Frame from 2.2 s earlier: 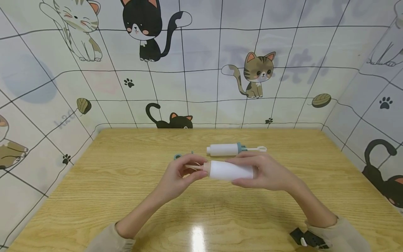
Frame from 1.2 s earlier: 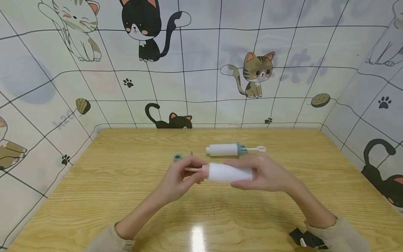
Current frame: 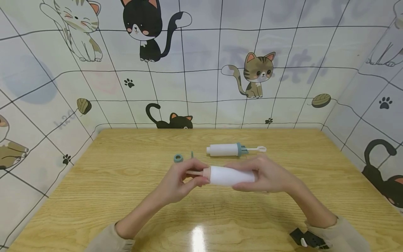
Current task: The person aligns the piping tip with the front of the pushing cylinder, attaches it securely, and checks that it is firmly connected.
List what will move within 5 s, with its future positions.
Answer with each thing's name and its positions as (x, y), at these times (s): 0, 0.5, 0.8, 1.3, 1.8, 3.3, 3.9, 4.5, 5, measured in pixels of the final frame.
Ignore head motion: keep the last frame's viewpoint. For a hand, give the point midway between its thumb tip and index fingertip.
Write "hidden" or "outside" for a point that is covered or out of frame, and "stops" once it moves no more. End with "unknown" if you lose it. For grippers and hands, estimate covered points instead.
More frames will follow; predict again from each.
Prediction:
white piping syringe with pink ends: (229, 176) (228, 175) (228, 175) (229, 177) (229, 176) (230, 176) (230, 180) (229, 183) (227, 188)
left hand: (211, 176) (210, 173) (210, 175) (211, 178) (209, 175) (210, 178) (211, 182) (210, 184) (209, 190)
right hand: (232, 178) (232, 177) (232, 177) (232, 179) (232, 178) (237, 178) (239, 183) (242, 187) (242, 190)

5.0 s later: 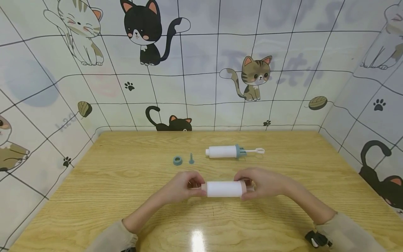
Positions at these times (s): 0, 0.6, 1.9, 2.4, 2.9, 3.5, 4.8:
left hand: (208, 191) (208, 192) (204, 182) (200, 176) (191, 165) (182, 159) (184, 158)
right hand: (240, 191) (238, 191) (239, 174) (239, 167) (237, 155) (225, 147) (196, 153)

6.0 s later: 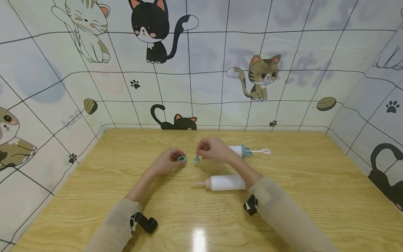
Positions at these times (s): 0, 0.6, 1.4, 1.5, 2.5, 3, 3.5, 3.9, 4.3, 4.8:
blue coupler ring: (182, 160) (182, 158) (189, 150) (190, 149) (196, 146) (199, 147) stops
blue piping tip: (197, 157) (203, 151) (211, 141) (212, 141) (205, 146) (210, 148) (207, 148) (206, 148) (205, 148) (199, 148)
left hand: (188, 160) (188, 158) (194, 150) (195, 149) (200, 148) (202, 149) (203, 149) stops
right hand: (199, 153) (206, 146) (212, 142) (212, 143) (208, 149) (207, 150) (207, 151) (209, 147) stops

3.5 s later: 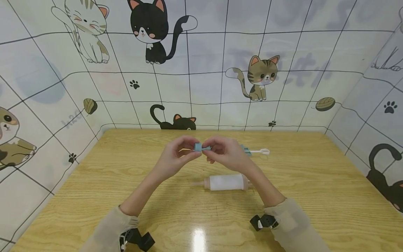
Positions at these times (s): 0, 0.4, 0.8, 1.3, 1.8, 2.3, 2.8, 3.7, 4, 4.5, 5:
blue piping tip: (206, 148) (205, 148) (204, 148) (198, 148) (195, 150) (193, 148) (193, 152) stops
right hand: (206, 152) (208, 147) (208, 148) (209, 148) (208, 149) (208, 149) (209, 150) (210, 148) (212, 146) (219, 141) (224, 141)

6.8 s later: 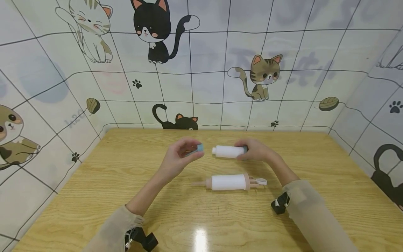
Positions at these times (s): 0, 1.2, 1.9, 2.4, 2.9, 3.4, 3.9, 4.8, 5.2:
white piping syringe with blue cap: (232, 152) (238, 144) (234, 147) (232, 150) stops

